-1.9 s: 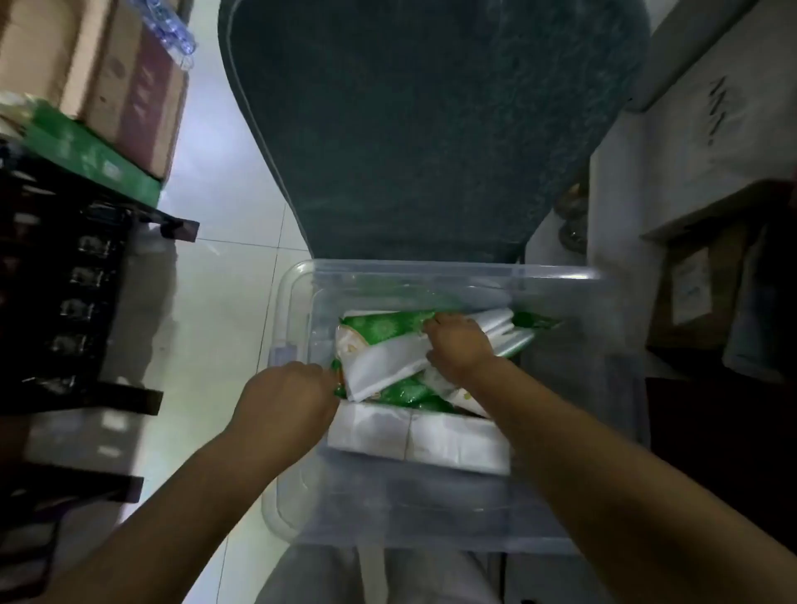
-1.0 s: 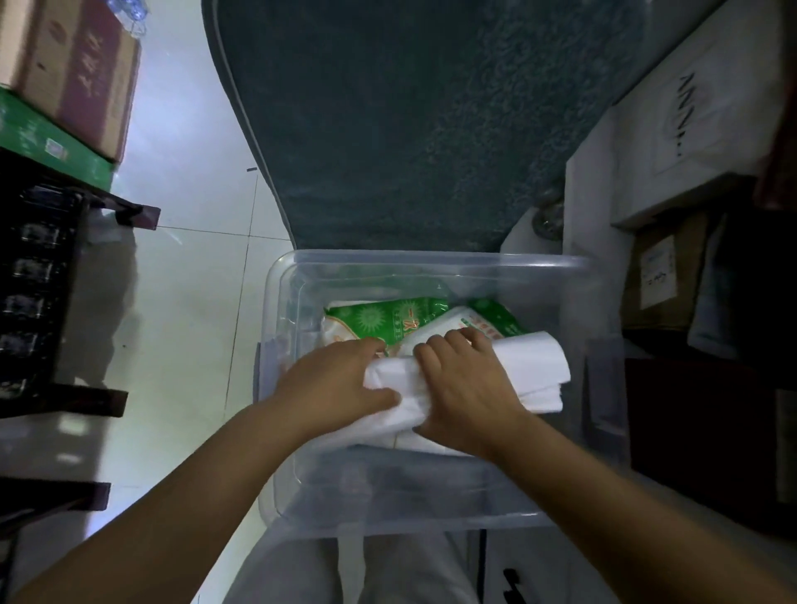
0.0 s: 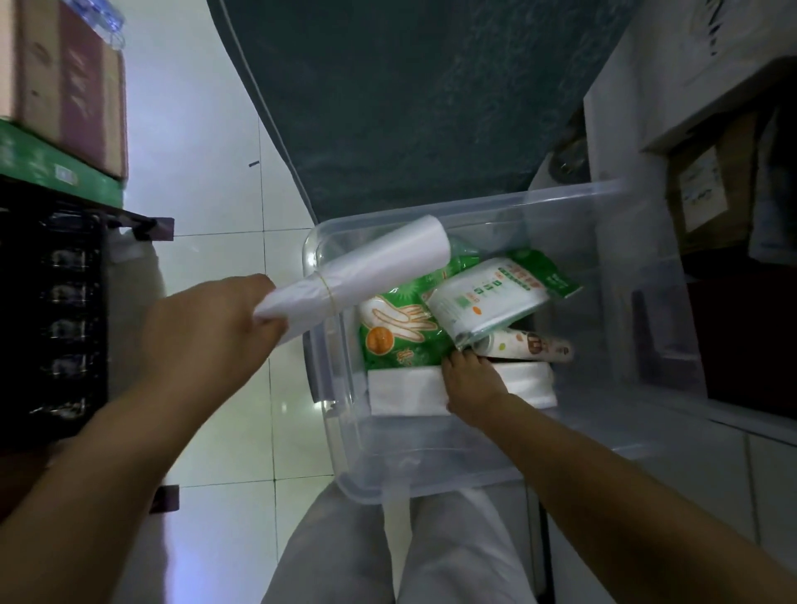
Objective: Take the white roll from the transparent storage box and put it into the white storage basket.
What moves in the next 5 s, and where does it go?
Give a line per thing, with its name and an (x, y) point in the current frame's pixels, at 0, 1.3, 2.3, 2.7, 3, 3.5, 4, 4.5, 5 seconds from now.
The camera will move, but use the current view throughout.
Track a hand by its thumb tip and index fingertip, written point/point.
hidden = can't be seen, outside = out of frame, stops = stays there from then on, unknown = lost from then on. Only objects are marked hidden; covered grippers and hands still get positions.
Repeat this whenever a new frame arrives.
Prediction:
white roll of plastic bags with rubber band: (339, 284) hidden outside outside stops
flat white roll of plastic bags with rubber band: (455, 389) hidden hidden hidden hidden hidden outside outside outside

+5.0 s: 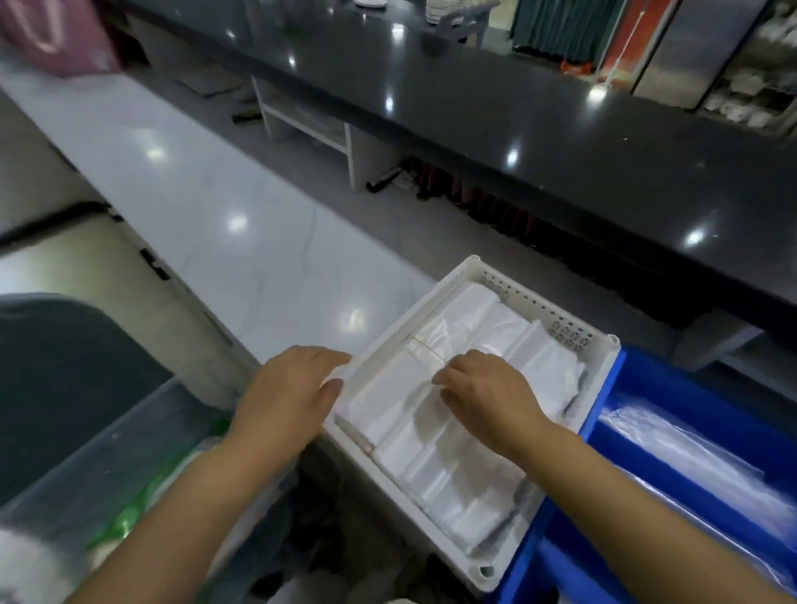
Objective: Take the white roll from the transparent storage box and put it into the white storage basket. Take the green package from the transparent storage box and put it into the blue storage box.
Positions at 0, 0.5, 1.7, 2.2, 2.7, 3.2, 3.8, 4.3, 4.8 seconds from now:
loose stack of white plastic bags: (498, 436) (501, 422) (519, 397) stops
green glove package with white back: hidden hidden (190, 471) (190, 471) (190, 471) (186, 469) (99, 473) outside outside
left hand: (338, 376)/(349, 350) (289, 409)/(307, 383) (390, 429)/(370, 434) outside outside (34, 551)/(38, 561) (39, 513)/(42, 500) outside outside
right hand: (440, 388)/(431, 377) (366, 464)/(384, 410) (414, 375)/(406, 360) (117, 450)/(127, 453) (153, 489)/(164, 483) (186, 457)/(183, 470) (54, 480)/(48, 482) (151, 475)/(156, 472) (133, 504)/(158, 492)

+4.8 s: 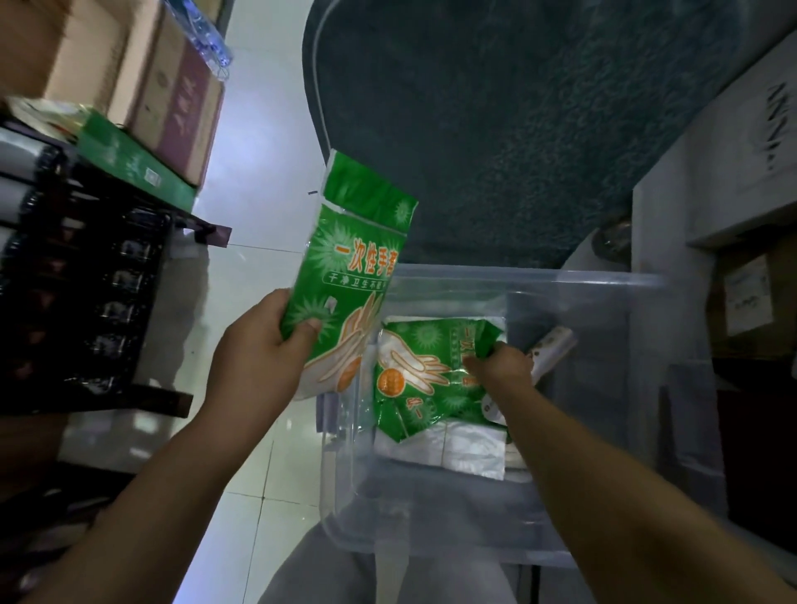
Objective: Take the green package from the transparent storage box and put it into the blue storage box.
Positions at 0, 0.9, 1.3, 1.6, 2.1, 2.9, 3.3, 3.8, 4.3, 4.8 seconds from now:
green glove package with white back: (349, 274) (737, 402) hidden hidden hidden hidden hidden hidden hidden hidden
green glove package: (436, 365) (734, 473) hidden hidden hidden hidden hidden hidden hidden hidden
left hand: (310, 321)/(316, 305) (609, 313)/(714, 372) unknown

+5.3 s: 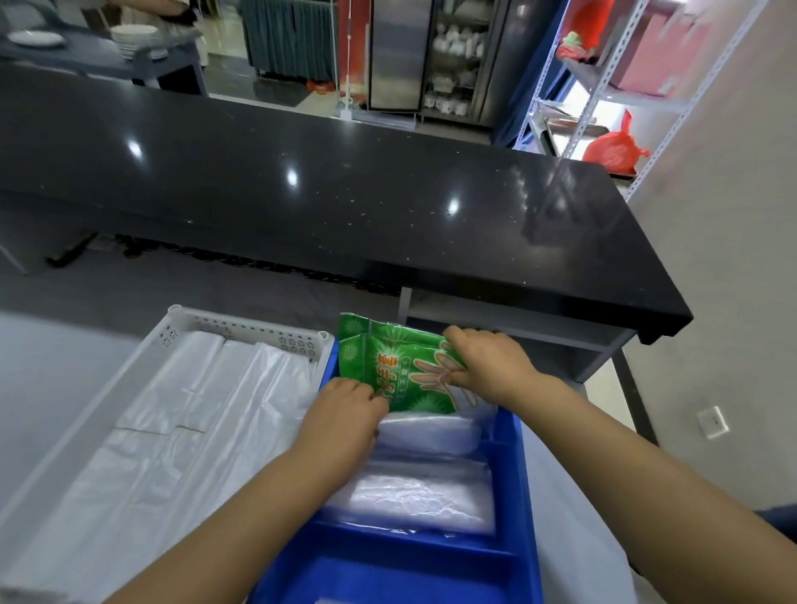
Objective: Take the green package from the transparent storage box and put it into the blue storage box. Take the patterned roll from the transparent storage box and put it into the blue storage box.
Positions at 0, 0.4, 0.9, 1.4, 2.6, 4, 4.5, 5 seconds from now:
green glove package with white back: (413, 366) (417, 357) (434, 345) (434, 345) (428, 343) (427, 316) stops
green glove package: (411, 379) (415, 371) (430, 367) stops
small bundle of clear plastic: (413, 433) (414, 425) (420, 385) (418, 410) (428, 415) stops
left hand: (373, 418)/(379, 403) (373, 406)/(378, 398) (364, 380)/(383, 377) (375, 400)/(407, 377) (356, 339)/(353, 301) (178, 556)/(189, 519) outside unknown
right hand: (440, 373)/(444, 335) (444, 361)/(446, 316) (474, 399)/(468, 394) (438, 420)/(439, 384) (494, 375)/(502, 379) (354, 469)/(361, 479) outside outside

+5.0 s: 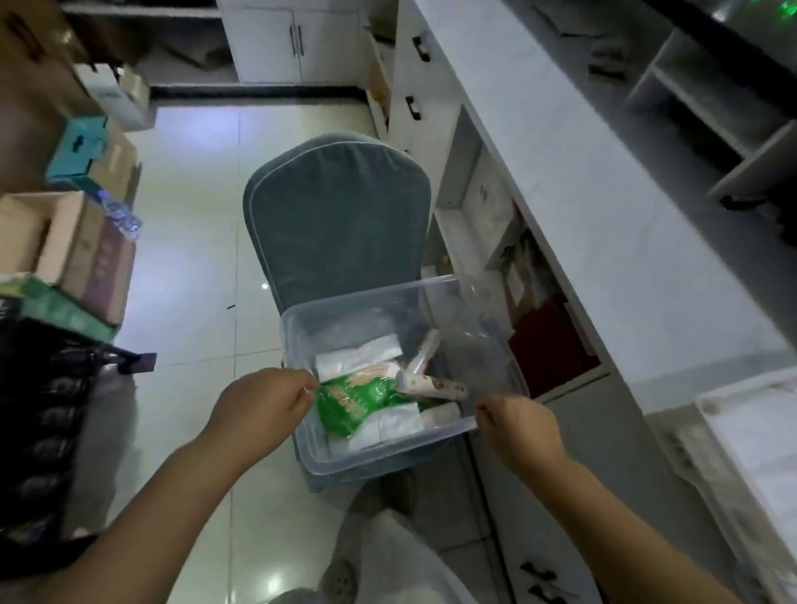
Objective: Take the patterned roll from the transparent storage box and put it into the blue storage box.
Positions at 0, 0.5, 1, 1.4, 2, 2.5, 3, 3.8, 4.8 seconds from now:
patterned white roll: (432, 387) (432, 387) (412, 385) (387, 357) (350, 339) (346, 314) (378, 324) outside outside
patterned white roll: (423, 354) (423, 354) (423, 354) (423, 354) (418, 361) (417, 352) (484, 362) outside outside
left hand: (310, 386)/(320, 384) (336, 350)/(339, 351) (367, 365)/(369, 360) (393, 349)/(379, 333) (348, 339)/(334, 327) (345, 318)/(329, 301) (365, 322)/(353, 304) outside outside
right hand: (488, 422)/(490, 429) (433, 365)/(427, 365) (413, 381)/(410, 368) (385, 356)/(383, 341) (421, 353)/(417, 349) (432, 366)/(436, 346) (479, 392)/(506, 368) outside outside

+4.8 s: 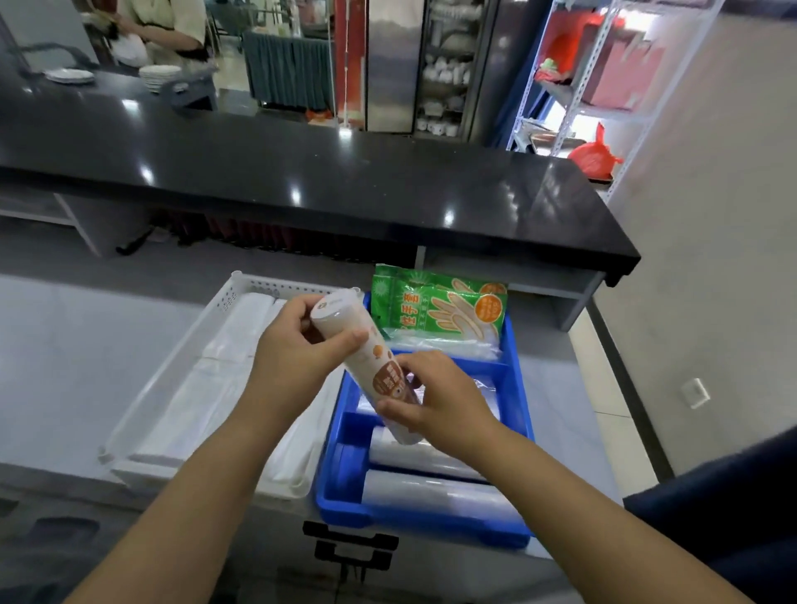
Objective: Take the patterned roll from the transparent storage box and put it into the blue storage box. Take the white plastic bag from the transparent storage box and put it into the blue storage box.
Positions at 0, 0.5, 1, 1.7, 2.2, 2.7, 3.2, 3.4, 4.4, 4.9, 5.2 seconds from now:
patterned white roll: (371, 365) (279, 317) (251, 335) (430, 448) (472, 493) (403, 498) (403, 498) (403, 498) hidden hidden hidden
cling film roll with cardboard core: (442, 497) (442, 497) (429, 481) (586, 418) (592, 441) (456, 443) (446, 459) (432, 467) hidden hidden hidden
left hand: (358, 331)/(342, 304) (322, 314)/(313, 282) (291, 316)/(283, 293) (453, 440)/(468, 421) (480, 483)/(485, 475) (347, 363)/(360, 358) (317, 384)/(329, 377) (288, 398)/(301, 390) outside outside outside
right hand: (372, 403)/(381, 373) (378, 451)/(369, 434) (365, 486)/(378, 454) (552, 398)/(602, 385) (561, 427)/(610, 403) (422, 475)/(438, 412) (398, 473)/(406, 426) (380, 435)/(382, 402) outside outside outside

